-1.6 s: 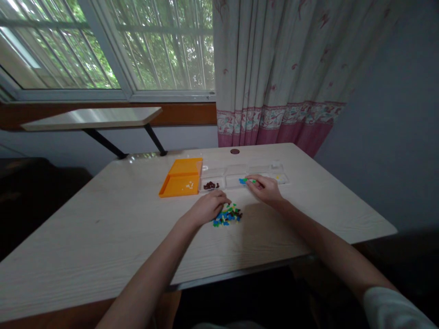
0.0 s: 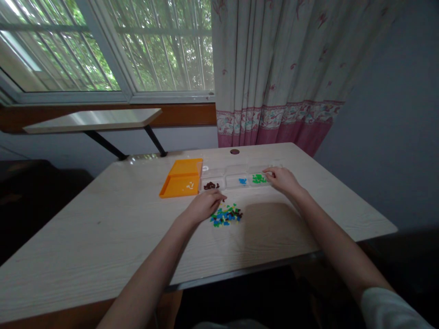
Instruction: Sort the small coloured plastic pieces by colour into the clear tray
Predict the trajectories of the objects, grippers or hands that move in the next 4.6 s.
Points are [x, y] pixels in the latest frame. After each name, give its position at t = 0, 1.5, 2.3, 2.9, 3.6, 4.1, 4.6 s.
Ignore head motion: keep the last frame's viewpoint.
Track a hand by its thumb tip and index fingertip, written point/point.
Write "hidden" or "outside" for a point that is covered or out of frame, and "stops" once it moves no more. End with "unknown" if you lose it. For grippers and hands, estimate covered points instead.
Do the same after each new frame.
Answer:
small brown plastic piece: [224, 200] [231, 198] [218, 181] hidden hidden hidden hidden
small green plastic piece: hidden hidden [236, 204] [234, 195] [233, 196] [233, 195] [242, 186]
left hand: [220, 200]/[227, 199] [232, 200]/[231, 200] [216, 185]/[217, 184] [226, 197]/[228, 195] [231, 199]/[232, 199] [229, 197]/[232, 198] [222, 206]/[224, 208]
right hand: [267, 174]/[264, 172] [235, 201]/[233, 199] [238, 206]/[236, 204] [237, 196]/[235, 196] [235, 196]/[233, 199] [236, 196]/[235, 194] [243, 187]/[241, 186]

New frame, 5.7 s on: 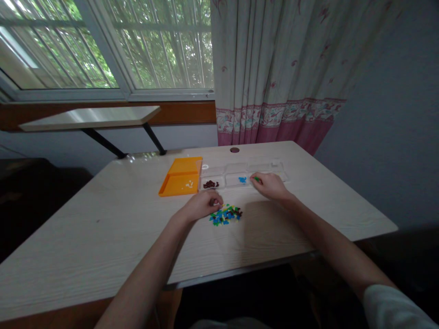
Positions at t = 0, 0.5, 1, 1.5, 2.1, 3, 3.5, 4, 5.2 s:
small yellow plastic piece: hidden hidden [229, 200] [231, 199] [249, 178] [264, 169] [283, 176] hidden hidden
left hand: [220, 206]/[222, 206] [220, 207]/[224, 208] [229, 201]/[229, 202] [229, 199]/[229, 199] [220, 199]/[221, 201] [217, 203]/[224, 203] [214, 202]/[219, 199] [217, 202]/[219, 202] [223, 203]/[223, 204]
right hand: [253, 180]/[251, 179] [236, 200]/[234, 200] [232, 203]/[231, 201] [233, 201]/[232, 200] [251, 179]/[248, 179] [265, 171]/[263, 171] [285, 175]/[285, 176] [267, 173]/[266, 175] [243, 186]/[241, 185]

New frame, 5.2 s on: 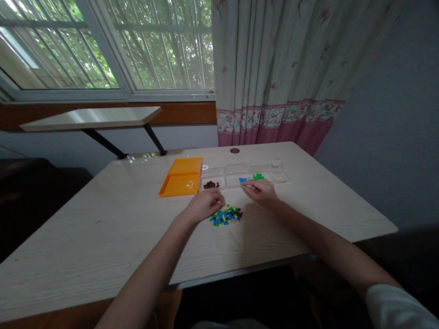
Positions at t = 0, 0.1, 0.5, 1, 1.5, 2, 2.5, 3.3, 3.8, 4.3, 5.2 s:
small green plastic piece: [242, 186] [243, 185] [243, 184] [252, 175] hidden hidden hidden hidden hidden hidden hidden
small yellow plastic piece: hidden hidden hidden hidden hidden [231, 197] [241, 185] [249, 178] [280, 175] hidden hidden
small pale plastic piece: hidden hidden hidden hidden hidden hidden hidden hidden hidden [231, 197] [240, 187]
left hand: [223, 204]/[224, 205] [223, 205]/[224, 206] [222, 205]/[224, 207] [221, 205]/[223, 206] [222, 193]/[223, 194] [231, 199]/[230, 198] [224, 198]/[224, 199] [223, 205]/[224, 207] [223, 204]/[224, 207] [228, 196]/[229, 197] [227, 199]/[228, 200]
right hand: [243, 187]/[241, 186] [245, 186]/[243, 184] [245, 186]/[243, 184] [254, 177]/[251, 175] [256, 178]/[253, 175] [234, 199]/[232, 199] [242, 187]/[240, 186] [252, 180]/[249, 179] [285, 174]/[284, 174] [242, 190]/[241, 189] [241, 188]/[239, 188]

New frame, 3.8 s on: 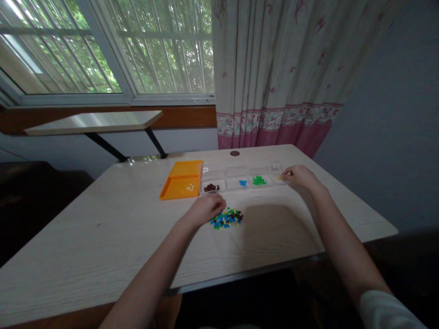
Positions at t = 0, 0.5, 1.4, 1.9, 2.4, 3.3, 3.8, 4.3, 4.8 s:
small pale plastic piece: hidden [232, 200] [240, 190] [245, 186] [253, 182] hidden hidden hidden hidden
small green plastic piece: hidden hidden hidden hidden hidden hidden [231, 202] [235, 197] [252, 180]
left hand: [223, 207]/[225, 209] [228, 199]/[230, 200] [228, 202]/[229, 202] [228, 208]/[227, 210] [222, 206]/[224, 206] [224, 205]/[225, 207] [230, 202]/[231, 203] [227, 201]/[228, 203] [223, 204]/[223, 207]
right hand: [285, 177]/[284, 177] [243, 192]/[241, 191] [242, 191]/[240, 191] [247, 187]/[244, 186] [255, 185]/[252, 184] [251, 187]/[249, 187] [234, 205]/[233, 201] [237, 200]/[235, 197] [254, 181]/[252, 177]

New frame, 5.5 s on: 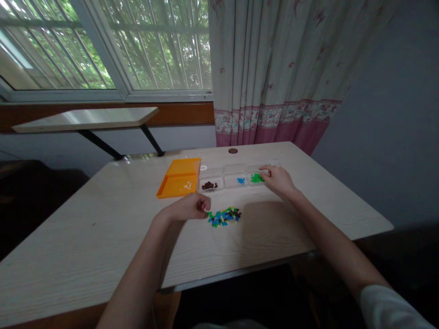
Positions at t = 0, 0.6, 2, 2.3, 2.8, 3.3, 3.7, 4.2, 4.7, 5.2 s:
small green plastic piece: [209, 213] [222, 202] [245, 177] [246, 176] hidden hidden hidden hidden hidden hidden
small blue plastic piece: hidden hidden hidden hidden [215, 205] [225, 200] [226, 201] [240, 183] [240, 179] hidden
left hand: [205, 217]/[206, 213] [215, 205]/[221, 202] [212, 211]/[215, 213] [213, 211]/[216, 212] [213, 207]/[215, 206] [224, 202]/[224, 203] [224, 203]/[225, 203] [220, 201]/[219, 204] stops
right hand: [261, 173]/[260, 169] [230, 206]/[227, 200] [248, 179]/[246, 175] [248, 179]/[246, 174] [260, 173]/[260, 170] [230, 202]/[229, 200] [230, 204]/[229, 203] [241, 184]/[239, 182] [243, 179]/[242, 178] [242, 215]/[237, 214]

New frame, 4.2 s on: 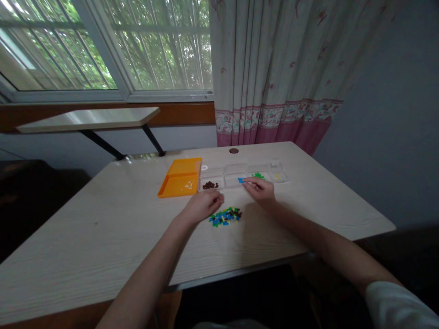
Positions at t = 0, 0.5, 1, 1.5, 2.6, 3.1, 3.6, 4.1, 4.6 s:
small brown plastic piece: hidden hidden [239, 213] [232, 202] [220, 183] [210, 179] hidden hidden hidden
left hand: [222, 201]/[221, 204] [222, 202]/[221, 204] [221, 202]/[221, 204] [229, 203]/[231, 202] [217, 187]/[218, 186] [209, 182]/[209, 183] [222, 193]/[223, 191] [230, 197]/[230, 195] [228, 197]/[232, 195]
right hand: [244, 184]/[241, 182] [245, 179]/[244, 178] [244, 215]/[239, 214] [237, 205]/[235, 203] [240, 194]/[237, 192] [239, 197]/[236, 196] [234, 192]/[233, 193] [231, 195]/[232, 196] [231, 195]/[232, 198]

